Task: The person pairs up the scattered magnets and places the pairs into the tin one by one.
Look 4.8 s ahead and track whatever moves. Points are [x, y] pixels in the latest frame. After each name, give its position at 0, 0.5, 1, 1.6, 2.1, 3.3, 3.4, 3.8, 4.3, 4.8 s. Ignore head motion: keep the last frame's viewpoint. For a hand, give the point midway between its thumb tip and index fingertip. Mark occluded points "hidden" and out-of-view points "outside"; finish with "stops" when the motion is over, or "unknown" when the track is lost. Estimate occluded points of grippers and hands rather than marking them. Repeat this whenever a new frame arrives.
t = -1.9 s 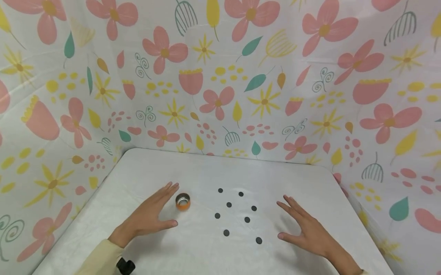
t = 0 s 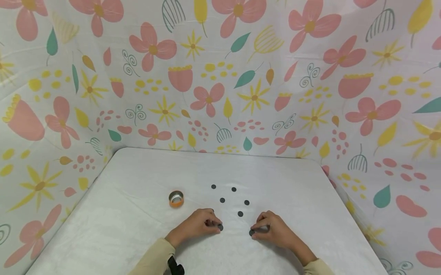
small black disc magnet: [220, 228] [223, 229] [231, 230] [234, 230] [234, 230] [233, 229] [233, 229] [233, 228] [234, 227] [237, 226]
small black disc magnet: [252, 232] [250, 231] [245, 231] [239, 230] [239, 230] [237, 228] stops
left hand: [229, 229] [231, 230] [238, 230] [241, 230] [241, 227] [185, 196] stops
right hand: [258, 234] [257, 233] [251, 232] [246, 231] [246, 230] [239, 229] [239, 229] [239, 230] [240, 228] [243, 227]

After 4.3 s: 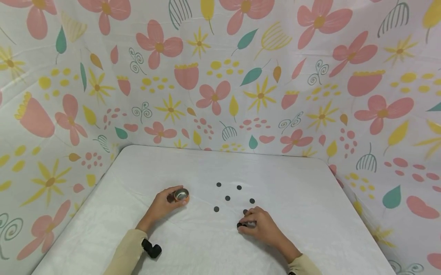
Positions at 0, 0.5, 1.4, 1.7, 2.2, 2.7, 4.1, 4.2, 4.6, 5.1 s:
small black disc magnet: [239, 225] [242, 225] [238, 218] [228, 206] [202, 192] [182, 190] hidden hidden hidden hidden
small black disc magnet: [240, 225] [243, 224] [238, 218] [229, 206] [203, 192] [183, 189] hidden hidden hidden hidden
left hand: [192, 195] [191, 194] [191, 194] [191, 194] [191, 194] [191, 194] [188, 190] [190, 189] [217, 195] [229, 206]
right hand: [245, 227] [249, 226] [244, 219] [235, 207] [209, 193] [190, 190] [217, 185] [224, 185] [247, 195] [254, 209]

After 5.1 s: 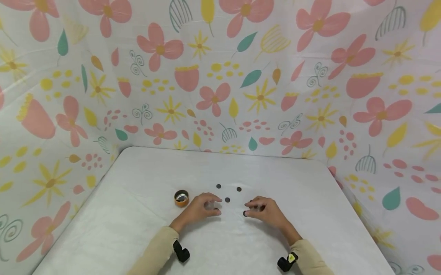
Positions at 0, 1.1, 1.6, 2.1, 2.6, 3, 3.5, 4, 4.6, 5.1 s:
small black disc magnet: [216, 209] [216, 210] [222, 211] [229, 213] stops
small black disc magnet: [245, 213] [245, 213] [239, 213] [233, 214] [233, 214] [232, 214] [232, 214] [230, 212] stops
left hand: [229, 207] [225, 211] [230, 212] [236, 214] [236, 215] [236, 213] [214, 194] [193, 192] stops
right hand: [254, 210] [253, 215] [246, 214] [241, 215] [239, 215] [239, 215] [238, 211] [233, 214] stops

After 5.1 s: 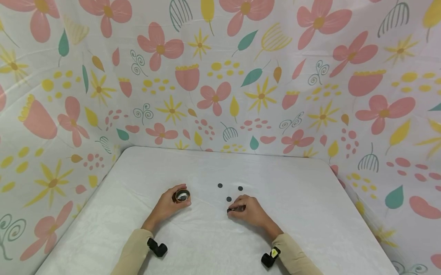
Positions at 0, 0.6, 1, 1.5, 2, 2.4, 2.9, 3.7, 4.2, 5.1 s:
small black disc magnet: [229, 210] [235, 210] [235, 209] [229, 204] [208, 188] [190, 187] hidden hidden hidden hidden
small black disc magnet: [230, 209] [235, 210] [235, 209] [230, 203] [208, 187] [191, 186] hidden hidden hidden hidden
left hand: [195, 194] [195, 194] [195, 195] [195, 196] [195, 196] [195, 196] [195, 195] [195, 193] [204, 184] [240, 197]
right hand: [236, 212] [241, 212] [241, 211] [236, 206] [215, 190] [197, 188] [188, 193] [197, 191] [232, 184] [258, 198]

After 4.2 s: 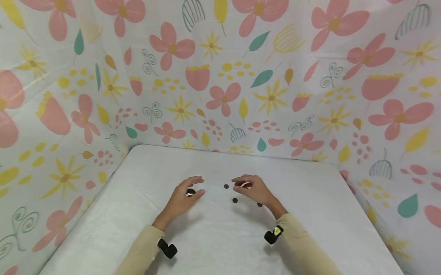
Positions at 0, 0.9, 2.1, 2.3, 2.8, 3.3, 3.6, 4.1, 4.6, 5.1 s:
small black disc magnet: [235, 200] [235, 200] [236, 200] [238, 201] [243, 204] stops
small black disc magnet: [260, 205] [260, 205] [259, 204] [257, 204] [252, 204] [249, 205] [250, 205] [250, 205] [249, 204] [247, 203]
left hand: [211, 185] [247, 199] [245, 201] [246, 202] [251, 205] [253, 204] [244, 194] [206, 190] [199, 195] [199, 195]
right hand: [240, 185] [265, 200] [266, 205] [264, 205] [259, 205] [257, 205] [258, 199] [252, 197] [251, 202] [251, 205]

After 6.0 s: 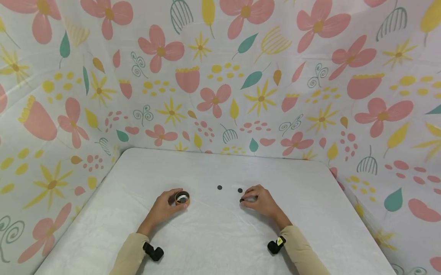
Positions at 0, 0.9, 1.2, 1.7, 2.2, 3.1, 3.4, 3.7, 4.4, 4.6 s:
small black disc magnet: [242, 200] [237, 194] [223, 189] [197, 189] [185, 194] hidden hidden hidden hidden hidden
small black disc magnet: [243, 199] [238, 193] [224, 189] [198, 189] [186, 193] hidden hidden hidden hidden hidden
left hand: [192, 197] [192, 197] [192, 197] [192, 197] [192, 197] [192, 197] [192, 196] [190, 190] [230, 180] [233, 183]
right hand: [248, 202] [243, 195] [229, 191] [204, 191] [193, 195] [192, 194] [202, 191] [226, 185] [248, 185] [248, 187]

